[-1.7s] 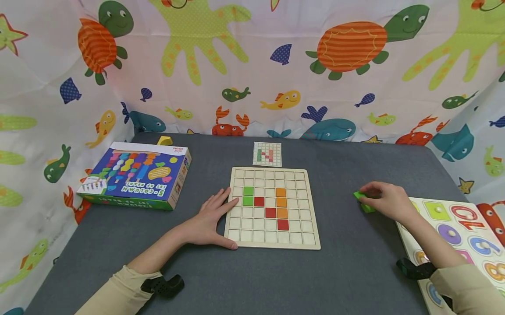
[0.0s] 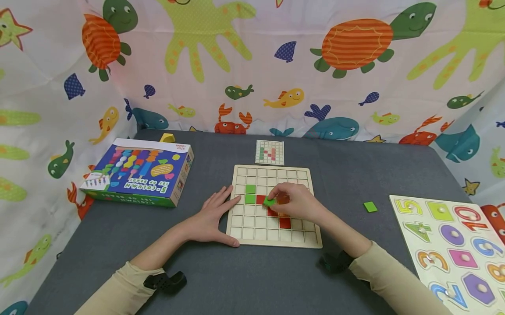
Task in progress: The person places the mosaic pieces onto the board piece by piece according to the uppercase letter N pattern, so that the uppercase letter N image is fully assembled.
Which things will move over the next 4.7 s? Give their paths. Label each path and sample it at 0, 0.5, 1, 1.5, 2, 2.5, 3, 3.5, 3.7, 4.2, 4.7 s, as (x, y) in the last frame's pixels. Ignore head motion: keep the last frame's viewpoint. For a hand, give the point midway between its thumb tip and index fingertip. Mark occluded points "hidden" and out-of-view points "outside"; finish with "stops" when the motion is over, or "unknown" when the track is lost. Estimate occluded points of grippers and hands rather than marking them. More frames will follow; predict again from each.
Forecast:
green square mosaic tile: (270, 202) (251, 210) stops
green square mosaic tile: (370, 207) (370, 207) (370, 207) (370, 207) (370, 206) (370, 205) (370, 207) (361, 205) (347, 203) (311, 199) hidden
right hand: (272, 204) (255, 210) (256, 209) (297, 201) (340, 203) (367, 204) (368, 206) (359, 204) (348, 202) (311, 200) unknown

